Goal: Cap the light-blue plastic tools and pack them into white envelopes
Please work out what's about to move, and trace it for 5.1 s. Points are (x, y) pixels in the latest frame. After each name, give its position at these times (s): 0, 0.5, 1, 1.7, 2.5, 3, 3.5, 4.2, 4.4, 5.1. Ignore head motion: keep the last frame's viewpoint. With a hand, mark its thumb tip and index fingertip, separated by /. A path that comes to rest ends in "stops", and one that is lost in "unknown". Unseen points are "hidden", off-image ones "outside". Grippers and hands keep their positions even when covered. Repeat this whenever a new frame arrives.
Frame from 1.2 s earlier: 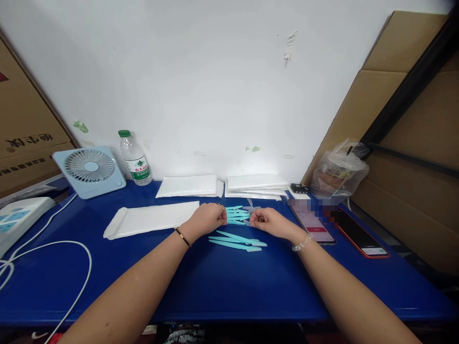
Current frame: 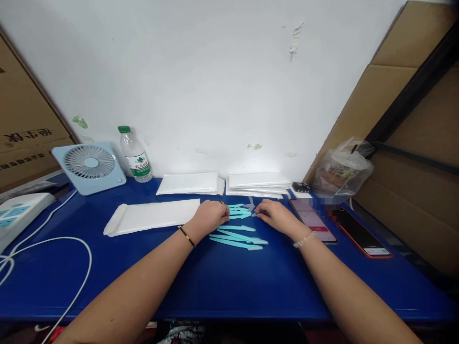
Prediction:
light-blue plastic tool: hidden hidden (232, 213) (234, 214) (237, 216) (245, 229) (245, 229) (245, 229) (245, 229) hidden
left hand: (228, 219)/(225, 220) (230, 222)/(229, 223) (227, 214)/(224, 214) (226, 213)/(225, 216) (229, 215)/(227, 218) (224, 215)/(224, 215) (225, 214)/(222, 216) (223, 209)/(224, 208) (224, 210)/(223, 212) (223, 207)/(223, 206)
right hand: (259, 215)/(256, 216) (249, 223)/(250, 224) (260, 211)/(257, 212) (257, 214)/(258, 215) (252, 217)/(250, 218) (257, 211)/(253, 211) (253, 214)/(253, 218) (253, 209)/(247, 209) (253, 211)/(250, 212) (251, 206)/(247, 206)

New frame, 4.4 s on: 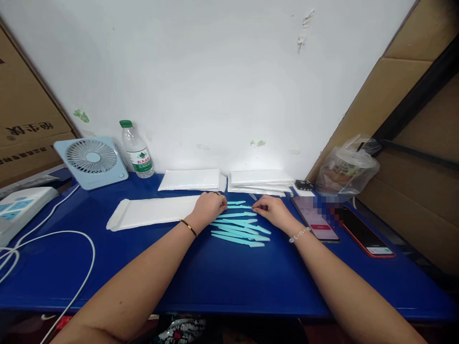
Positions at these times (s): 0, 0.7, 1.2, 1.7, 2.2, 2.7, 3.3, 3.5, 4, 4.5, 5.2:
white padded envelope: (155, 211) (155, 211) (155, 211) (155, 211) (155, 211) (155, 211) (155, 211) (155, 211) (155, 211) (155, 211) (184, 197)
bunch of light-blue plastic tools: (237, 227) (237, 227) (237, 227) (243, 231) (247, 247) (250, 251) (247, 222) (240, 231) (239, 229) (264, 220) (264, 211)
left hand: (226, 207)/(225, 208) (225, 204)/(225, 203) (226, 205)/(227, 206) (239, 251)/(239, 223) (241, 258)/(241, 247) (242, 261)/(242, 249) (258, 228)/(250, 242) (257, 232)/(250, 244) (257, 233)/(249, 238) (262, 270)/(255, 248) (188, 168)/(188, 167)
right hand: (255, 208)/(252, 209) (253, 202)/(249, 203) (251, 206)/(248, 206) (247, 251)/(242, 217) (257, 257)/(251, 253) (260, 266)/(253, 252) (230, 225)/(219, 204) (224, 222)/(219, 216) (233, 222)/(222, 198) (260, 203)/(262, 215) (248, 204)/(247, 199)

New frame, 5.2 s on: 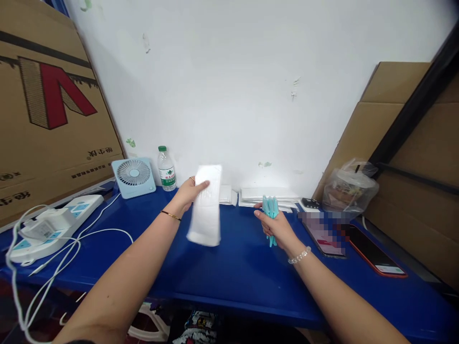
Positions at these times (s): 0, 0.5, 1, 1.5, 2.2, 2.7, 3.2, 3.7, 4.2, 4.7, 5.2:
white padded envelope: (206, 204) (237, 210) (238, 209) (244, 198) (234, 207) (215, 180) (259, 193) (252, 195) (226, 206) (212, 186) (208, 175)
bunch of light-blue plastic tools: (271, 220) (276, 220) (307, 199) (272, 176) hidden hidden hidden hidden hidden (244, 224) (236, 224)
left hand: (210, 182)/(209, 182) (228, 214)/(208, 177) (237, 220)/(242, 201) (251, 209)/(244, 189) (236, 205)/(245, 204) (164, 188)/(163, 182) (193, 190)/(200, 191) (238, 208)/(235, 201) (217, 188)/(211, 181) (213, 164)/(206, 156) (223, 168)/(215, 144)
right hand: (257, 212)/(257, 208) (259, 214)/(273, 218) (300, 183)/(300, 191) (256, 174)/(256, 172) (249, 210)/(241, 185) (244, 160)/(247, 174) (262, 191)/(256, 183) (271, 198)/(267, 193) (249, 246)/(248, 212) (246, 236)/(243, 218) (241, 241)/(237, 211)

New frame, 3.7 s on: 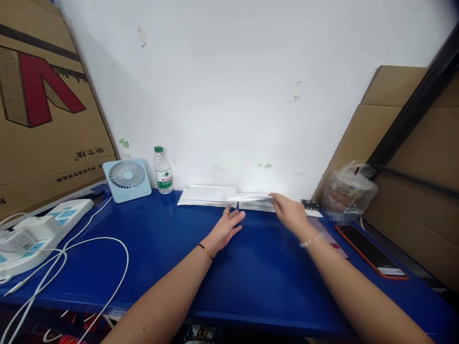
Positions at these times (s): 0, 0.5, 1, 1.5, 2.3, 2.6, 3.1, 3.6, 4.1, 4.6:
white padded envelope: (255, 199) (229, 211) (214, 190) (212, 179) (178, 221) stops
bunch of light-blue plastic tools: hidden hidden (246, 228) (238, 229) (249, 230) (245, 237) (244, 243) hidden hidden hidden
light-blue plastic tool: hidden hidden hidden hidden hidden hidden (249, 230) (244, 220) (247, 219) hidden
light-blue plastic tool: hidden hidden hidden hidden hidden hidden hidden hidden (255, 233) (252, 221)
left hand: (241, 212)/(236, 204) (219, 192)/(212, 184) (216, 167)/(208, 157) (229, 171)/(218, 146) (230, 218)/(226, 215) (232, 222)/(236, 221) (244, 233)/(240, 232) (240, 221)/(239, 222) (251, 228)/(249, 228) (243, 220)/(240, 227)
right hand: (273, 201)/(268, 196) (252, 252)/(249, 215) (249, 241)/(244, 221) (244, 246)/(238, 215) (265, 246)/(264, 231) (266, 246)/(259, 235) (261, 236)/(257, 231) (264, 220)/(262, 224) (267, 235)/(270, 235) (265, 225)/(268, 226)

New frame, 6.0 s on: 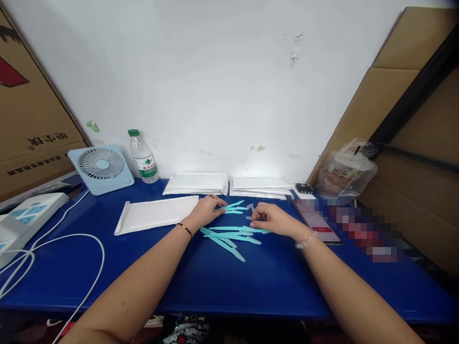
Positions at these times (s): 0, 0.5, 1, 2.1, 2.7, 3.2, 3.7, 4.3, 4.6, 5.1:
light-blue plastic tool: hidden (249, 227) (249, 227) (232, 231) (237, 208) hidden hidden hidden hidden hidden
light-blue plastic tool: hidden (241, 239) (241, 239) (241, 239) (241, 239) (239, 226) (238, 206) (242, 203) stops
light-blue plastic tool: hidden hidden hidden hidden (220, 238) (220, 238) (220, 238) (220, 238) (233, 221) (233, 209)
left hand: (225, 210)/(228, 205) (236, 215)/(236, 215) (224, 209)/(227, 207) (228, 213)/(230, 206) (226, 207)/(231, 204) (234, 217)/(238, 212) (226, 206)/(232, 204) (216, 240)/(217, 234) (228, 224)/(225, 224) (228, 217)/(227, 209)
right hand: (251, 224)/(254, 222) (249, 217)/(254, 217) (261, 214)/(262, 215) (246, 234)/(249, 233) (256, 212)/(257, 213) (251, 232)/(255, 233) (254, 209)/(252, 210) (257, 207)/(255, 205) (242, 225)/(240, 223) (259, 207)/(256, 203)

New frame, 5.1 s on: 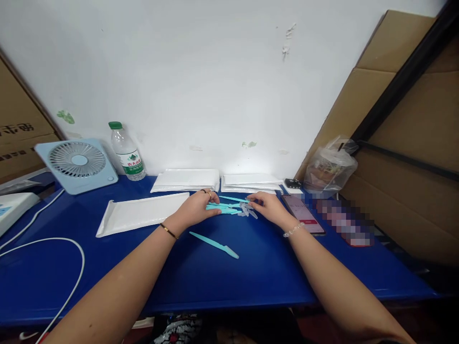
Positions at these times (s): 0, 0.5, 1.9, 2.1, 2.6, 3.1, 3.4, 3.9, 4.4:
light-blue plastic tool: (216, 245) (227, 222) hidden hidden hidden hidden hidden hidden hidden
left hand: (220, 214)/(218, 206) (219, 225)/(216, 225) (218, 204)/(215, 212) (217, 204)/(214, 212) (221, 208)/(217, 215) (228, 228)/(226, 227) (217, 218)/(216, 218) (221, 214)/(217, 216) (226, 227)/(223, 226)
right hand: (250, 202)/(247, 199) (238, 225)/(234, 222) (248, 196)/(250, 199) (247, 198)/(248, 200) (243, 201)/(244, 204) (256, 208)/(259, 208) (255, 214)/(256, 216) (247, 215)/(246, 217) (244, 224)/(245, 230)

